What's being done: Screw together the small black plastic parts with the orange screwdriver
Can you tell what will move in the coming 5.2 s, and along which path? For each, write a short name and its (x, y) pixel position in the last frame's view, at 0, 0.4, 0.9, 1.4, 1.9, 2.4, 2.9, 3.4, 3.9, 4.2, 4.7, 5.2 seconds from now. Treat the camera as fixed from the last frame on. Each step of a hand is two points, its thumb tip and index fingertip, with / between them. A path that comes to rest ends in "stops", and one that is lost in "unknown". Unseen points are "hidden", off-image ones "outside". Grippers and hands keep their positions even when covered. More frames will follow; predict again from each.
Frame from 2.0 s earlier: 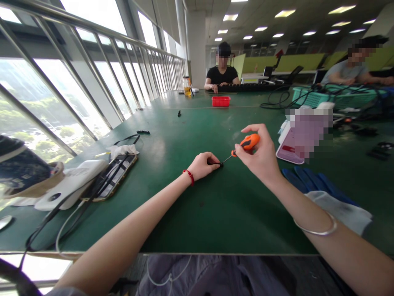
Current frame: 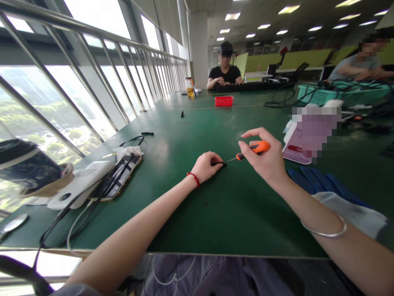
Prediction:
orange and black screwdriver: (247, 153) (246, 153) (244, 153) (242, 147) (244, 150) (247, 152) (247, 152) (246, 152) (244, 150) (245, 152) (245, 155) (242, 152)
right hand: (240, 145)/(245, 140) (239, 144)/(244, 139) (238, 148)/(242, 137) (238, 149)/(248, 127) (237, 147)/(252, 134) (239, 142)/(248, 134) (242, 144)/(245, 138) (243, 140)/(245, 140) (241, 145)/(244, 136) (241, 143)/(244, 140) (238, 150)/(241, 144) (239, 152)/(243, 134)

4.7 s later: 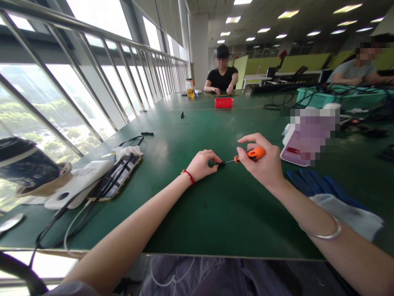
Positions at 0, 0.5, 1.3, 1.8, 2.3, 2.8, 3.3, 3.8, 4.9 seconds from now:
orange and black screwdriver: (244, 157) (241, 154) (241, 148) (239, 157) (236, 158) (234, 157) (232, 163) (227, 168) (231, 144)
small black plastic part: (219, 164) (217, 164) (213, 160) stops
right hand: (237, 151)/(240, 146) (238, 154)/(242, 136) (237, 151)/(246, 135) (240, 146)/(240, 153) (235, 152)/(237, 158) (233, 156)/(233, 152) (228, 161)/(231, 152) (219, 166)/(223, 164) (230, 135)/(234, 137)

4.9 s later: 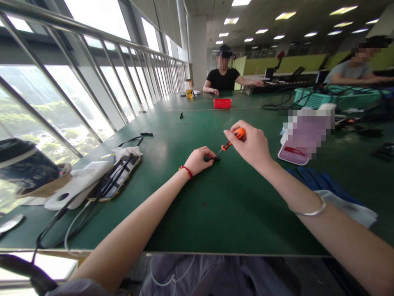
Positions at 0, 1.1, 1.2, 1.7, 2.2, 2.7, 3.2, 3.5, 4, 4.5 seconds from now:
orange and black screwdriver: (230, 143) (218, 141) (216, 139) (220, 136) (222, 139) (221, 139) (221, 141) (221, 143) (221, 150) (221, 153)
right hand: (228, 134)/(232, 136) (212, 138)/(214, 138) (213, 142)/(210, 133) (217, 134)/(220, 131) (218, 125)/(224, 135) (217, 137)/(219, 130) (216, 131)/(221, 137) (218, 139)/(219, 145) (221, 161)/(220, 158) (221, 161)/(219, 159)

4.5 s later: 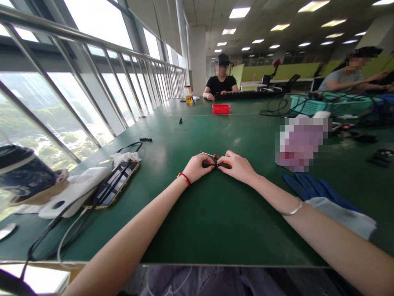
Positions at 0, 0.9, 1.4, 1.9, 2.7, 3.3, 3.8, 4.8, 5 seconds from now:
orange and black screwdriver: (220, 160) (222, 154) (219, 157) (237, 146) (231, 152) (230, 153) (229, 154) (245, 146) (239, 153)
small black plastic part: (212, 164) (215, 163) (214, 163) (214, 165) (151, 158) (152, 157) (152, 157) (214, 166) (213, 166)
left hand: (213, 166)/(213, 166) (210, 165)/(211, 164) (213, 166)/(215, 165) (217, 169)/(218, 170) (152, 154)/(149, 153) (152, 155)/(148, 156) (152, 156)/(147, 156) (216, 168)/(219, 167) (215, 168)/(218, 167)
right hand: (220, 167)/(218, 165) (221, 166)/(219, 160) (219, 165)/(217, 164) (236, 150)/(232, 150) (231, 157)/(227, 157) (231, 158)/(227, 159) (230, 159)/(226, 159) (246, 137)/(250, 142) (238, 146)/(243, 150)

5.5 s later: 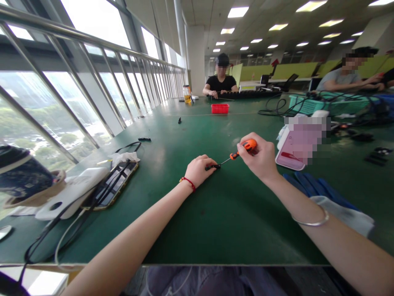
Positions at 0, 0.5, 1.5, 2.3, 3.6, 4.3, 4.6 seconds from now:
right hand: (238, 146)/(242, 150) (239, 145)/(243, 149) (239, 142)/(242, 147) (235, 146)/(238, 145) (235, 151)/(237, 138) (237, 144)/(239, 146) (236, 143)/(239, 147)

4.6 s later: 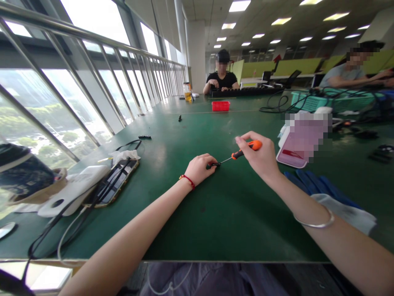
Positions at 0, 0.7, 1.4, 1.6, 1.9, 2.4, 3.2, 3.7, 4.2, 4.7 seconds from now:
right hand: (236, 140)/(240, 144) (237, 143)/(237, 136) (235, 145)/(238, 138) (236, 145)/(238, 139) (238, 142)/(238, 141) (235, 144)/(238, 137) (233, 142)/(236, 144) (235, 148)/(235, 136) (232, 146)/(237, 139) (232, 149)/(237, 157)

